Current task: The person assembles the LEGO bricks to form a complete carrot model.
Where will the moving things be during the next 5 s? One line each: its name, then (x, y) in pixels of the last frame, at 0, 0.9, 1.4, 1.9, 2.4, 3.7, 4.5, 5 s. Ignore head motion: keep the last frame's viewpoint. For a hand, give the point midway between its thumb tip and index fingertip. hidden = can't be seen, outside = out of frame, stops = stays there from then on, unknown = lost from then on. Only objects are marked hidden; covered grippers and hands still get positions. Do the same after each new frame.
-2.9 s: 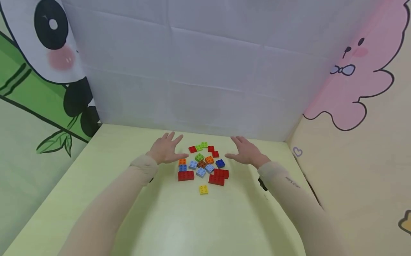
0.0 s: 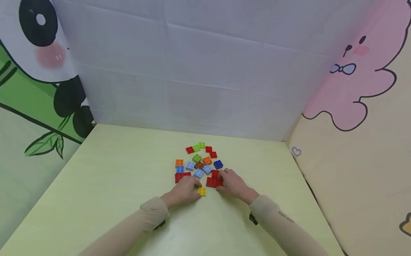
long red brick: (214, 183) (214, 182) (210, 185) (205, 188) stops
right hand: (211, 184) (210, 182) (205, 186) (201, 188) (198, 189) stops

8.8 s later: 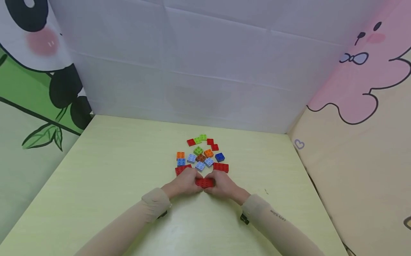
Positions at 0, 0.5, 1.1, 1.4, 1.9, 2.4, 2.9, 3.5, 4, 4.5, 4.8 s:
long red brick: (221, 168) (221, 168) (221, 168) (220, 167) (221, 167) (221, 168) (222, 168) (222, 174) (219, 176) (216, 180) (215, 181)
right hand: (198, 186) (198, 185) (206, 177) (209, 170) (214, 166) (212, 166) (213, 168) (211, 173) (208, 176) (206, 179) (205, 181)

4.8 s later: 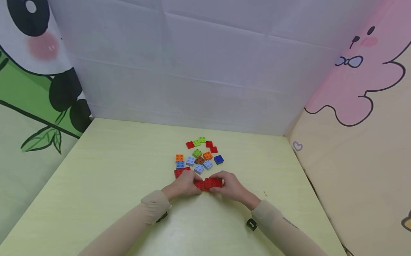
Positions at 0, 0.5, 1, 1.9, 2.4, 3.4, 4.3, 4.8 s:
left hand: (198, 188) (198, 188) (198, 187) (198, 188) (197, 186) (197, 186) (182, 173) (182, 175)

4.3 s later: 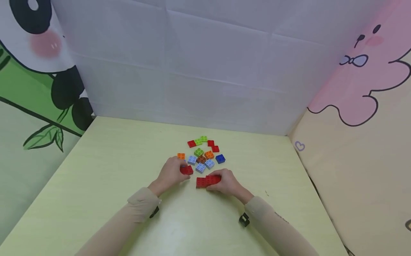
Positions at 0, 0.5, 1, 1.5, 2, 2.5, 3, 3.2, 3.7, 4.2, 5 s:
long red brick: (186, 170) (186, 172) (190, 174) (190, 172) (196, 175) (198, 177) (200, 177) stops
left hand: (184, 172) (183, 174) (188, 174) (189, 173) (195, 176) (198, 178) (200, 180) stops

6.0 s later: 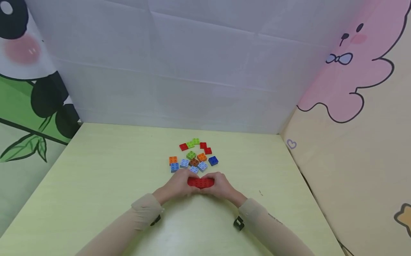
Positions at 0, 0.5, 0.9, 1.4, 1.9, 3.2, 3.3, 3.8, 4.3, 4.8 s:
dark blue square brick: (213, 161) (213, 161) (213, 161) (213, 161) (213, 161) (215, 167) (215, 167) (214, 171) (214, 174) (213, 176)
right hand: (193, 185) (194, 186) (197, 182) (204, 165) (208, 160) (208, 166) (207, 166) (206, 171) (206, 174) (204, 176)

